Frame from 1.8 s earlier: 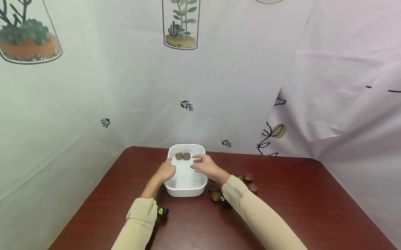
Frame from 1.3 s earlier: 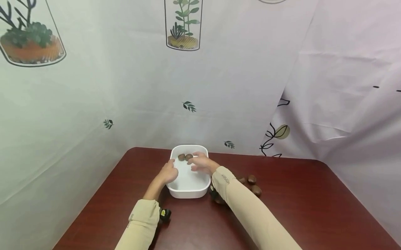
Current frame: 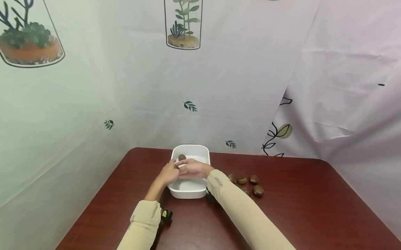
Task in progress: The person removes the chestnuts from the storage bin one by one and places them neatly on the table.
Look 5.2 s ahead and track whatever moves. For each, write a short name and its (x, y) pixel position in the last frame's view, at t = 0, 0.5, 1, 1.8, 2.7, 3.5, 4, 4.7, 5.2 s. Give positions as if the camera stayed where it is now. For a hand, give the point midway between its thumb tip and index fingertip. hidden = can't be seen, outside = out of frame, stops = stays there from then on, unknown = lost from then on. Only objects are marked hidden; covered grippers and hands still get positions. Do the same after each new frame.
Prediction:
brown chestnut: (180, 168) (181, 174) (181, 181) (251, 188) (259, 202) hidden hidden hidden (259, 203)
right hand: (172, 170) (171, 177) (176, 186) (248, 193) (258, 204) (210, 166) (182, 158) (179, 147) (180, 152)

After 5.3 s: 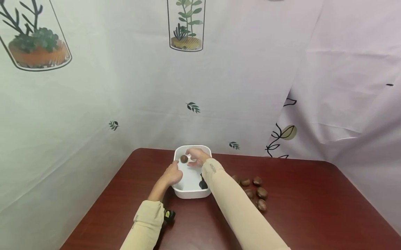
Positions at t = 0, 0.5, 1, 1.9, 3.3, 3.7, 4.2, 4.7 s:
brown chestnut: (184, 159) (182, 162) (189, 154) (270, 183) (277, 195) stops
left hand: (173, 168) (175, 167) (173, 167) (173, 168) (169, 170) (170, 171) (174, 172) (210, 198)
right hand: (183, 155) (174, 164) (182, 155) (265, 184) (281, 193) (280, 192) (279, 190) (264, 200)

